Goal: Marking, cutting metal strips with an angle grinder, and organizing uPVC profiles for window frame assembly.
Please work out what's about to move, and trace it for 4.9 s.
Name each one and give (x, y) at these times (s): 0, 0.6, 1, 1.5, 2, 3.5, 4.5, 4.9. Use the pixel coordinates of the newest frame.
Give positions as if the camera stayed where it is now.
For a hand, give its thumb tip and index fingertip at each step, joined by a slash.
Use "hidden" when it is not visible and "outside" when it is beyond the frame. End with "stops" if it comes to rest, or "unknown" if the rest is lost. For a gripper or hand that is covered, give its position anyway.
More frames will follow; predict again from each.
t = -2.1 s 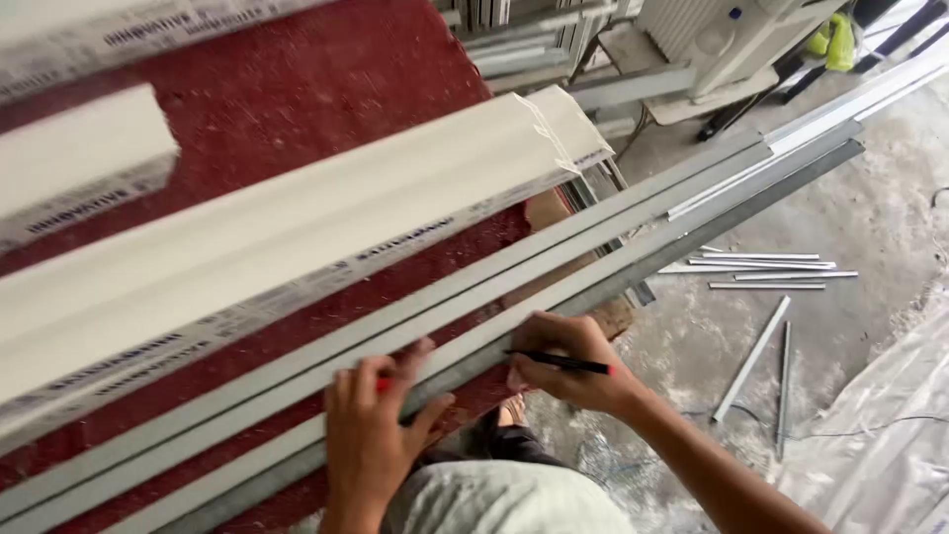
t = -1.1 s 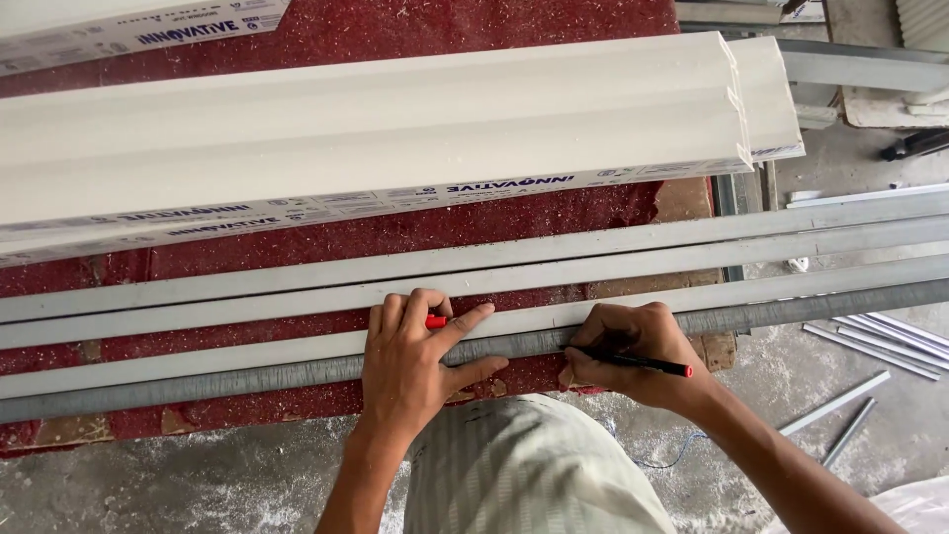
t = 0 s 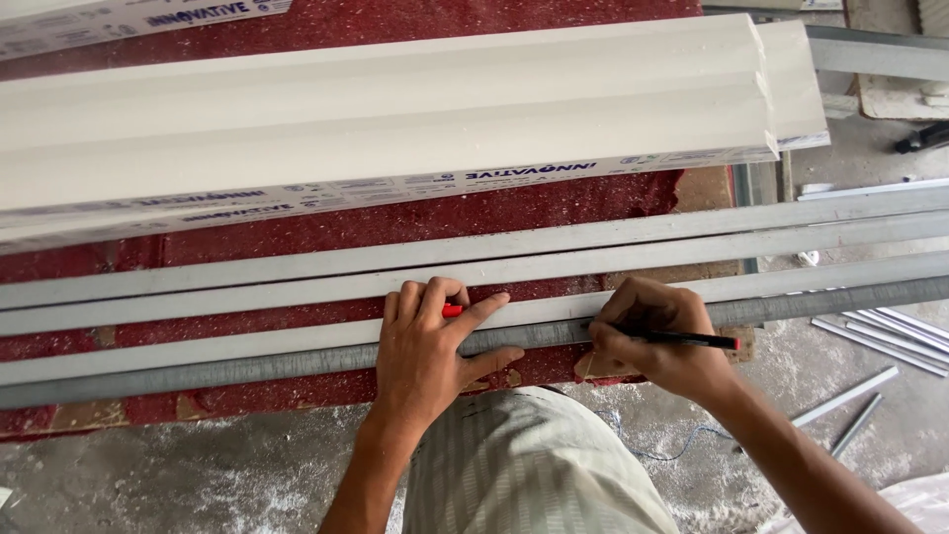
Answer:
black marker pen with red end: (675, 337) (418, 386) (293, 382) (293, 387) (326, 412) (453, 324) (644, 272) (659, 260)
red marker cap: (452, 310) (241, 328) (166, 340) (162, 340) (163, 342) hidden hidden hidden
long dark grey galvanized steel channel: (504, 338) (318, 365) (204, 375) (182, 372) (184, 371) (191, 377) (356, 366) (364, 358)
left hand: (522, 362)/(499, 303) (303, 337)/(297, 324) (213, 349)/(210, 339) (198, 346)/(196, 336) (198, 341)/(196, 332) (74, 359)/(70, 353) (118, 364)/(113, 357) (110, 354)/(103, 358)
right hand: (594, 348)/(597, 341) (359, 368)/(371, 361) (249, 359)/(265, 356) (264, 357)/(272, 353) (294, 371)/(305, 365) (410, 283)/(410, 284) (585, 253)/(597, 261) (589, 263)/(604, 264)

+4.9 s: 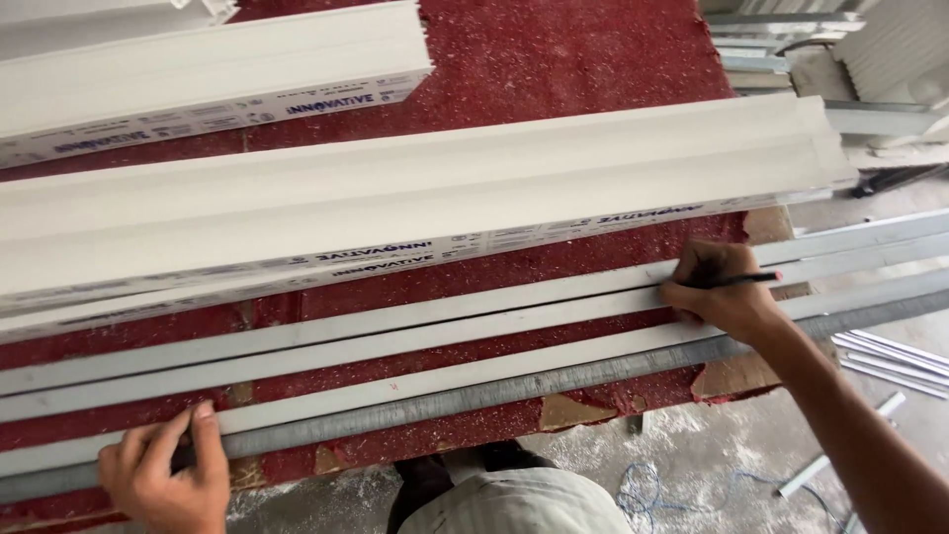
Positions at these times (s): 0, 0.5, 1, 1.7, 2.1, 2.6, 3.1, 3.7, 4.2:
black marker pen with red end: (730, 279) hidden hidden outside outside outside outside outside outside
long dark grey galvanized steel channel: (445, 402) (256, 433) (19, 482) outside outside outside outside outside outside
left hand: (208, 413)/(197, 418) (205, 398)/(197, 402) outside outside outside outside outside outside outside

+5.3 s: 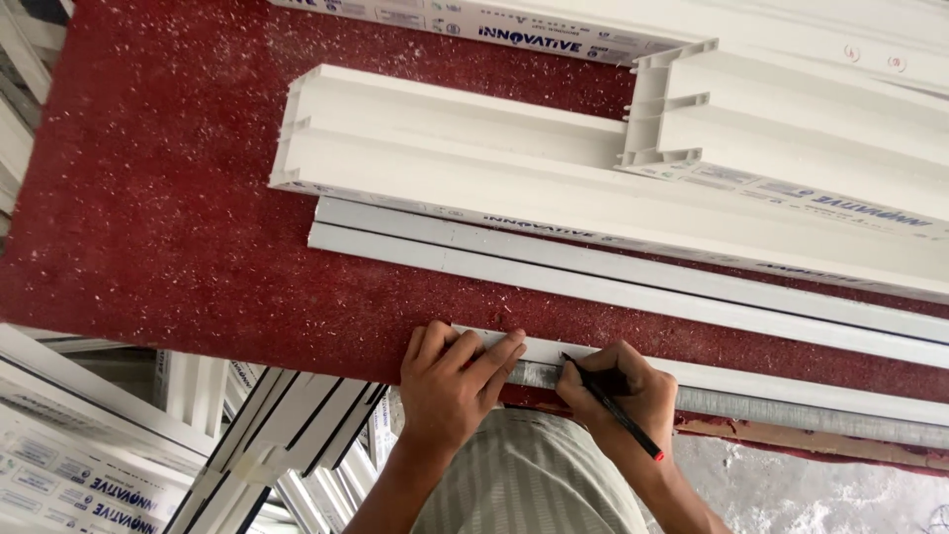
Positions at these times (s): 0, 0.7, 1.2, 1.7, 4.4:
black marker pen with red end: (617, 411) (437, 274) (445, 255) (426, 248) outside
long dark grey galvanized steel channel: (719, 405) (661, 393) (641, 378) (653, 387) outside
left hand: (524, 353)/(520, 333) (472, 366)/(472, 344) (463, 366)/(465, 346) (468, 373)/(469, 352) outside
right hand: (565, 367)/(580, 374) (431, 261)/(450, 256) (439, 260)/(457, 262) (435, 242)/(451, 248) unknown

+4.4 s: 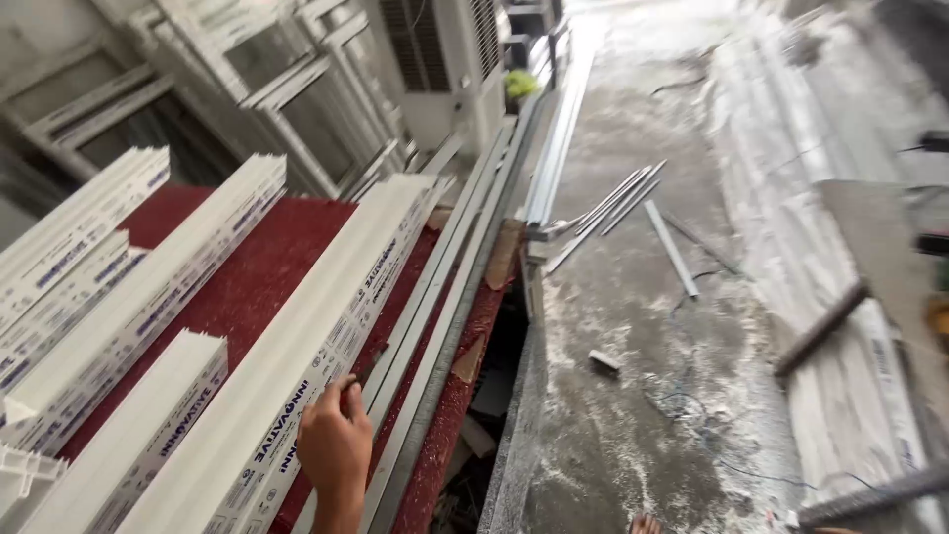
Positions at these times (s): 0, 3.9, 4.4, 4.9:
black marker pen with red end: (365, 369) (362, 349) stops
yellow angle grinder with green disc: hidden (664, 114) (620, 88) (605, 142)
left hand: (359, 391)/(352, 386) (600, 178)/(567, 170) unknown

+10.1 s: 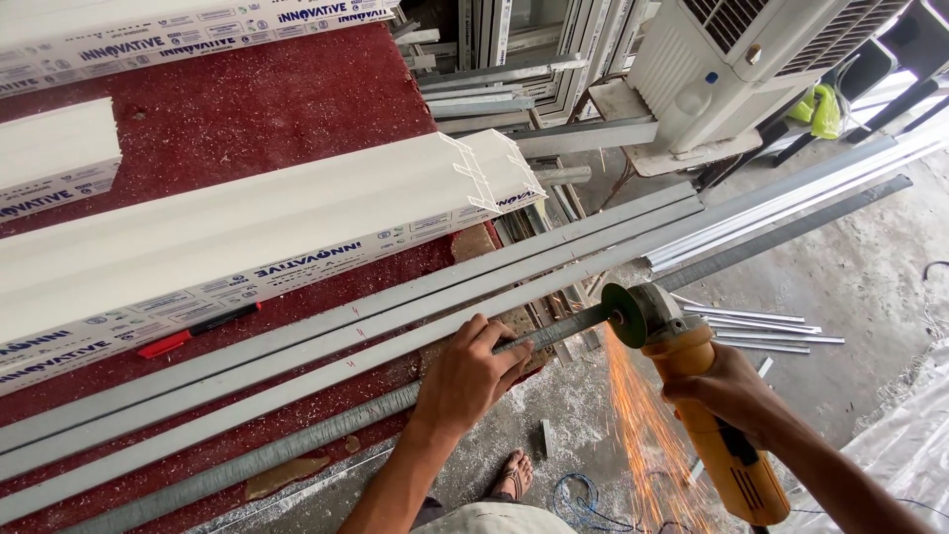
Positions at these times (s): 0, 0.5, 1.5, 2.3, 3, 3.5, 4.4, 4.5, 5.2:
long dark grey galvanized steel channel: (442, 383) (441, 382) (351, 420) (398, 398) (415, 395) (409, 397) (384, 394) (365, 405) (359, 395)
yellow angle grinder with green disc: (703, 392) (694, 386) (697, 385) (742, 434) (697, 397) (692, 391) (757, 473) (755, 477) (773, 398)
left hand: (525, 362)/(522, 354) (525, 364)/(520, 355) (520, 353)/(525, 347) (523, 354)/(527, 339) (531, 359)/(523, 343) (530, 358)/(525, 341) (487, 361)/(487, 344) (456, 371)/(454, 354) (363, 415)/(357, 378)
right hand: (664, 395)/(675, 378) (658, 389)/(666, 368) (659, 386)/(669, 371) (709, 426)/(720, 407) (660, 393)/(667, 369) (651, 385)/(654, 360) (729, 465)/(736, 449) (724, 470)/(730, 458) (745, 402)/(745, 389)

